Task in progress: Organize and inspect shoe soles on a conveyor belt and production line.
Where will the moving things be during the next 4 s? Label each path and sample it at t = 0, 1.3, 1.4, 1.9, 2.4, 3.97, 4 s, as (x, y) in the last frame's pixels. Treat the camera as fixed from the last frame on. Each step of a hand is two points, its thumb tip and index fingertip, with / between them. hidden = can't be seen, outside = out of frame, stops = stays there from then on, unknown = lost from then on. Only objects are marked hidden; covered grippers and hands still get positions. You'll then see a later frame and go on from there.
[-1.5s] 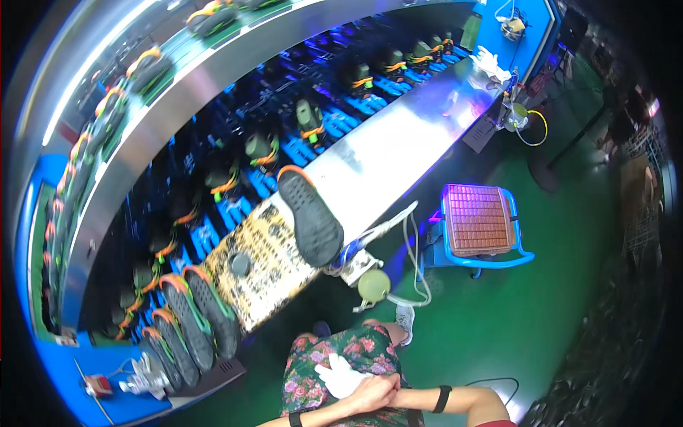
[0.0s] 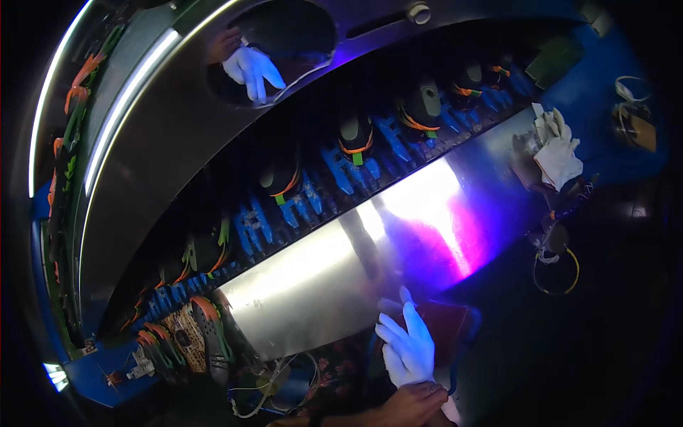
left hand: (437, 410)/(437, 399) (437, 313)/(437, 306) (435, 317)/(435, 309) (454, 309)/(456, 302) (459, 300)/(455, 294) (460, 281)/(454, 278) (461, 280)/(455, 277)
right hand: (388, 345)/(383, 330) (444, 268)/(442, 248) (462, 243)/(446, 220) (497, 210)/(485, 181) (478, 211)/(481, 192) (488, 205)/(485, 193) (490, 205)/(486, 193)

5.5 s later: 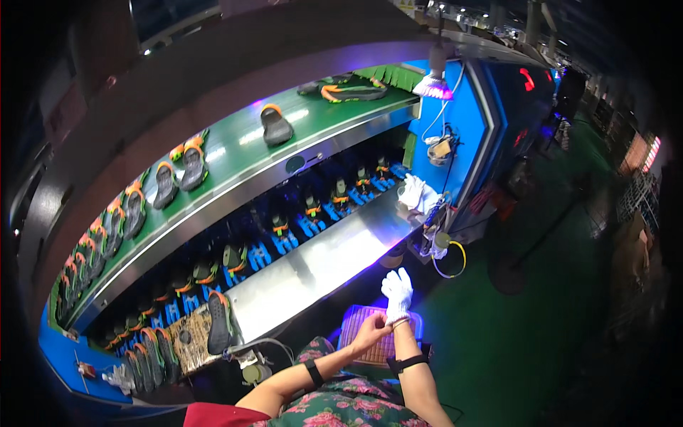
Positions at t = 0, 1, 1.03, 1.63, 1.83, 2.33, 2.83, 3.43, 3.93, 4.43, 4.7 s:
black sole with orange heel and green trim: (275, 125) (275, 125) (275, 125) (275, 125) (275, 125) (275, 125) (275, 125) (339, 160) (377, 153) (389, 157) (376, 168)
black sole with orange heel and green trim: (353, 93) (353, 93) (353, 93) (353, 93) (353, 93) (353, 93) (353, 93) (353, 93) (353, 93) (359, 103) (346, 111)
left hand: (392, 327)/(389, 323) (406, 329)/(405, 328) (406, 331)/(404, 330) (374, 310)/(368, 313) (362, 295)/(357, 289) (370, 298)/(369, 298) (295, 156)/(292, 139) (334, 233)/(337, 222) (337, 115)/(345, 99) (328, 111)/(326, 102) (319, 124)/(311, 115)
right hand: (395, 275)/(401, 268) (389, 257)/(384, 248) (388, 258)/(383, 250) (355, 266)/(353, 264) (351, 267)/(350, 269) (351, 280)/(354, 283) (360, 259)/(368, 256) (346, 216)/(348, 212) (382, 228)/(385, 219) (389, 251)/(396, 241) (384, 258)/(388, 245)

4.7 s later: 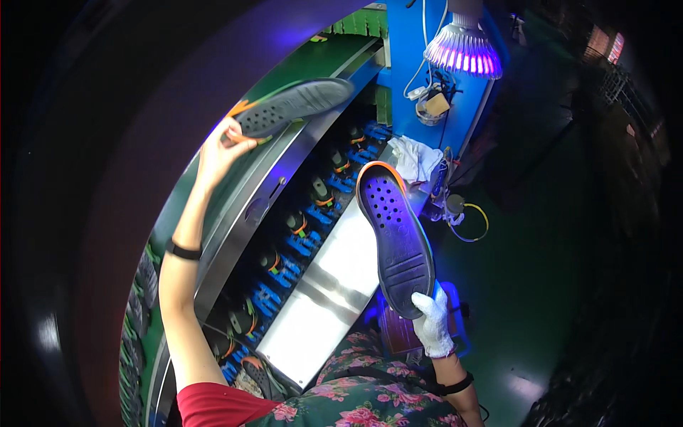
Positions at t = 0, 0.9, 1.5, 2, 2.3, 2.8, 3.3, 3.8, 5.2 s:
black sole with orange heel and green trim: (397, 239) (379, 296) (363, 272) (368, 281) (365, 283) (354, 289) (348, 303) (361, 338) (330, 315)
black sole with orange heel and green trim: (291, 107) (334, 238) (275, 155) (220, 166) (222, 175) (217, 185) (218, 180) (266, 233) (299, 346)
left hand: (262, 142)/(246, 135) (266, 296)/(242, 286) (226, 243)/(205, 239) (225, 217)/(209, 203) (225, 215)/(202, 200) (228, 218)/(208, 213) (226, 214)/(207, 214) (287, 313)/(262, 306) (363, 411)/(359, 393)
right hand: (419, 297)/(417, 275) (408, 316)/(402, 291) (401, 318)/(393, 297) (407, 319)/(399, 303) (405, 320)/(398, 303) (394, 327)/(389, 305) (391, 336)/(384, 315) (397, 357)/(387, 344) (363, 313)/(364, 315)

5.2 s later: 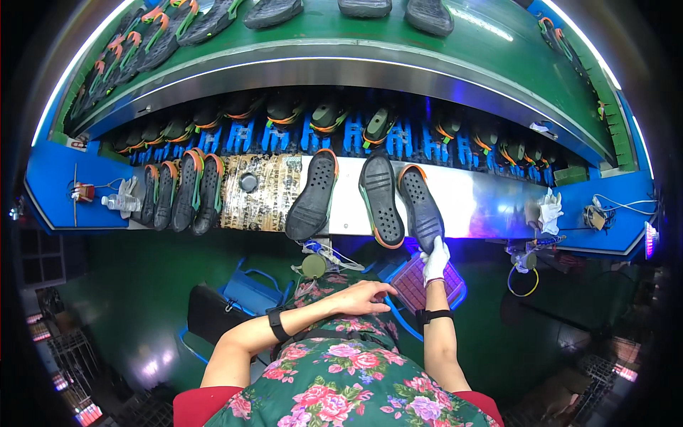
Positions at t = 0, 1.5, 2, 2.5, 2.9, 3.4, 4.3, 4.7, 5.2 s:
black sole with orange heel and green trim: (429, 15) (446, 33) (454, 67) (458, 69) (444, 36) (428, 6) stops
left hand: (387, 311)/(394, 291) (352, 271)/(353, 255) (363, 277)/(363, 259) (367, 285)/(367, 266) (364, 286)/(362, 266) (361, 313)/(365, 295) (432, 372)/(434, 365) (498, 375)/(501, 366) (583, 232)/(582, 223)
right hand: (439, 236)/(433, 237) (438, 34)/(447, 29) (448, 142)/(456, 121) (446, 138)/(455, 118) (435, 50)/(438, 42) (433, 107)/(457, 80) (403, 372)/(402, 367) (491, 367)/(490, 364) (595, 287)/(601, 283)

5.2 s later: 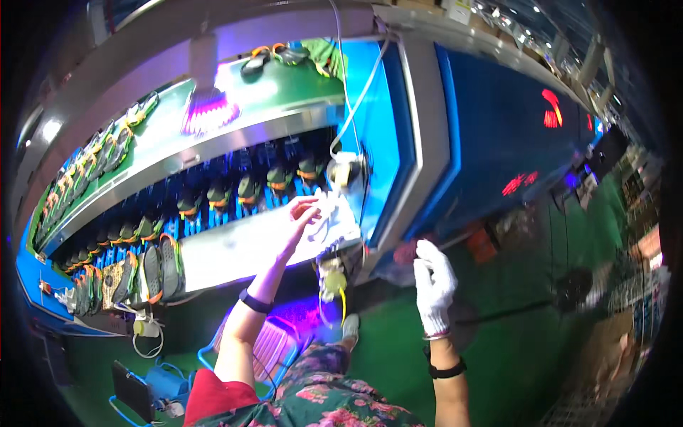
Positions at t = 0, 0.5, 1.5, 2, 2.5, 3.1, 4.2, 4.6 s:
black sole with orange heel and green trim: hidden hidden (242, 151) (269, 156) (266, 138) (218, 110) stops
left hand: (316, 207)/(317, 199) (332, 109)/(332, 106) (248, 206)/(234, 212) (271, 208)/(258, 209) (262, 191)/(251, 188) (266, 127)/(250, 104) (326, 98)/(328, 94) (313, 102)/(315, 98)
right hand: (418, 262)/(426, 246) (461, 163)/(473, 142) (465, 153)/(465, 144) (466, 149)/(466, 140) (469, 152)/(467, 144) (465, 160)/(460, 154) (437, 185)/(440, 174) (438, 191)/(440, 177)

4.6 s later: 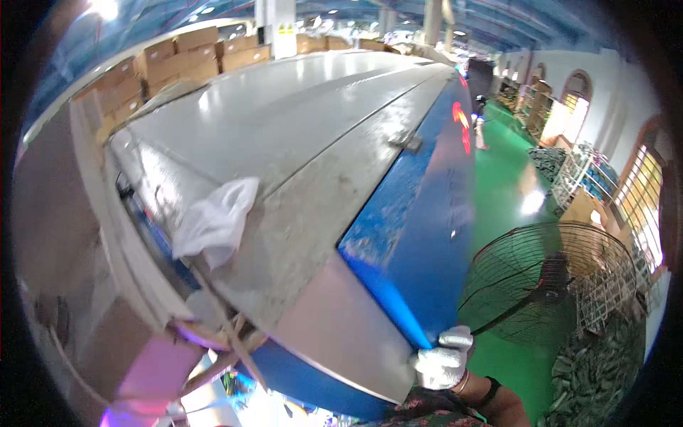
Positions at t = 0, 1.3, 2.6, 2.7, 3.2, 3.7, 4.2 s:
black sole with orange heel and green trim: (121, 409) (121, 409) (114, 392) (114, 392) (138, 413) outside outside
black sole with orange heel and green trim: hidden (214, 403) (110, 412) (110, 411) outside outside outside
left hand: (185, 292)/(183, 283) outside (144, 426)/(115, 426) (145, 425)/(114, 426) outside outside outside
right hand: (415, 363)/(414, 359) (442, 340)/(433, 342) (441, 342)/(433, 342) (440, 342)/(433, 342) (439, 341)/(431, 340) (423, 368)/(418, 367) outside

